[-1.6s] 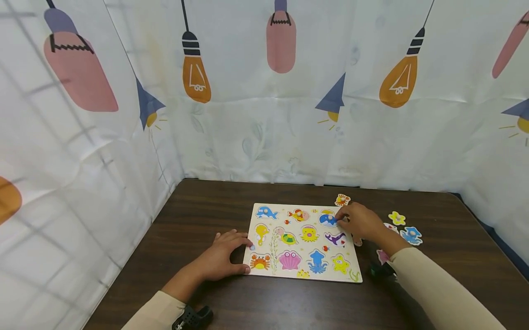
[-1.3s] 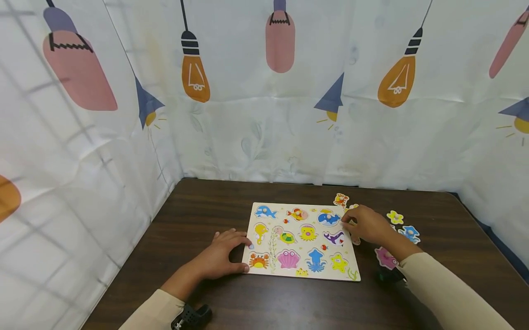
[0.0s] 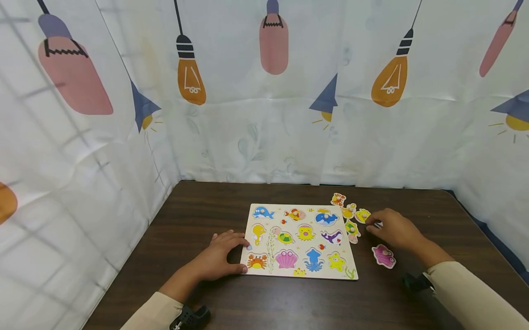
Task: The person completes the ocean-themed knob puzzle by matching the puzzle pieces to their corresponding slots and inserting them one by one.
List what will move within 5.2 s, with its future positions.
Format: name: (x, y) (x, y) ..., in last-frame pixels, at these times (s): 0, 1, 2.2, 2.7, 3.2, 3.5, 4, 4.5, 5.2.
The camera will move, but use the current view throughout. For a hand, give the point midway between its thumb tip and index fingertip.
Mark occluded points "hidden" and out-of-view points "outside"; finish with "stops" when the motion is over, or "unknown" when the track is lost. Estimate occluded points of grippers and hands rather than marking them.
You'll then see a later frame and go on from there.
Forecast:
yellow seahorse puzzle piece: (350, 210) (347, 213) (346, 213) (341, 224) (339, 226) (338, 227) (329, 228) (317, 231) (301, 232)
right hand: (361, 231) (342, 214) (344, 219) (337, 230) (335, 233) (332, 234) (322, 234) (310, 236) (295, 236)

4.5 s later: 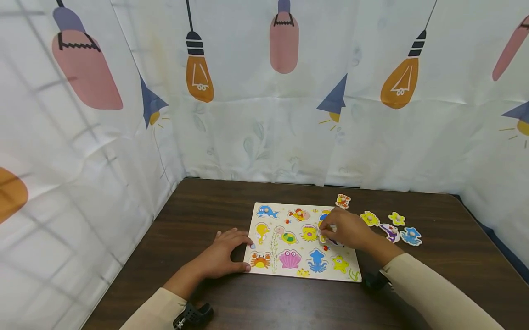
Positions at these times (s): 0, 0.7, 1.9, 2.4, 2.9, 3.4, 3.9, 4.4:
yellow seahorse puzzle piece: (322, 232) (306, 233) (286, 233) (280, 234) (273, 235) (267, 235) (262, 236) (260, 236)
right hand: (314, 237) (299, 236) (278, 235) (271, 236) (263, 237) (257, 235) (253, 236) (249, 237)

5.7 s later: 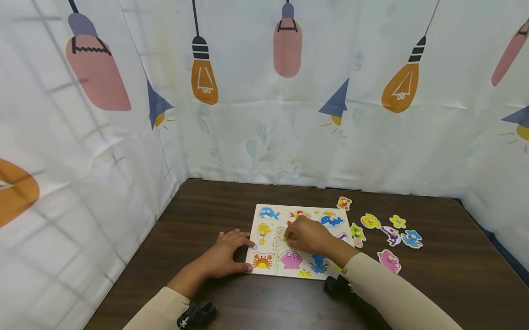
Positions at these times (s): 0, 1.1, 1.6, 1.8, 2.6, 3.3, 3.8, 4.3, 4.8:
green turtle puzzle piece: (357, 235) hidden hidden hidden (361, 238) (358, 235) (348, 239) (334, 239) (324, 237)
right hand: (279, 245) (317, 242) (329, 241) (333, 240) (353, 241) (356, 242) (344, 244) (330, 244) (321, 244)

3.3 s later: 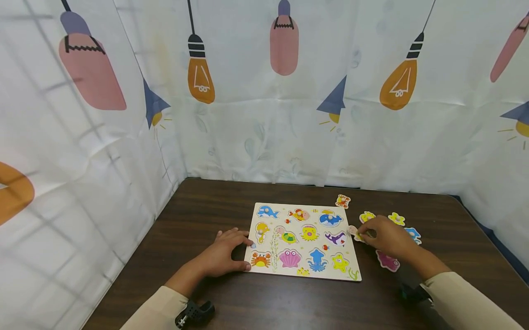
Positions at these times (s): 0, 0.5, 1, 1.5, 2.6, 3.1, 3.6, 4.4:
green turtle puzzle piece: (356, 234) (346, 237) (332, 237) (322, 236) (308, 236) (300, 236) (294, 234) (286, 234)
right hand: (354, 240) (342, 242) (329, 243) (319, 242) (303, 241) (295, 240) (289, 240) (280, 239)

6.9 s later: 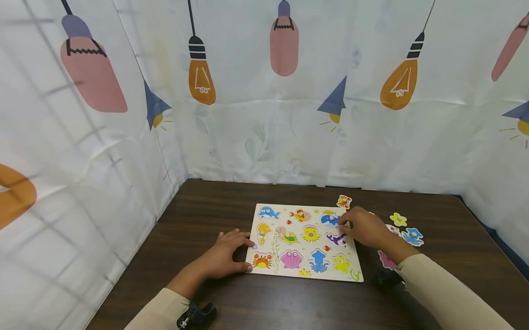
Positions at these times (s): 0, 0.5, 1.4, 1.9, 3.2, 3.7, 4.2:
yellow octopus puzzle piece: (370, 220) (370, 220) (368, 222) (364, 227) (346, 230) (335, 232) (326, 233)
right hand: (332, 231) (350, 226) (364, 225) (359, 230) (338, 234) (328, 236) (319, 237)

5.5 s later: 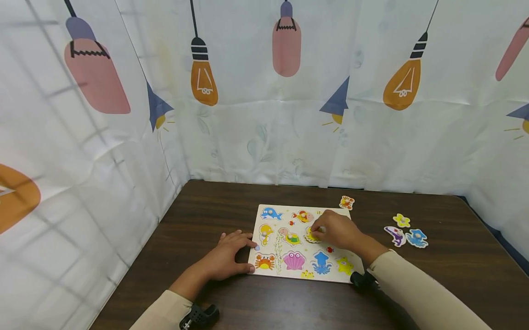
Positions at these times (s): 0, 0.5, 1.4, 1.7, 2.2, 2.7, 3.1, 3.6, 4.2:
purple dolphin puzzle piece: (396, 236) (396, 236) (396, 236) (396, 236) (396, 236) (396, 236) (394, 236) (393, 236) (378, 236)
right hand: (305, 238) (302, 238) (315, 239) (329, 240) (353, 240) (374, 236) (386, 237) (391, 238) (375, 243)

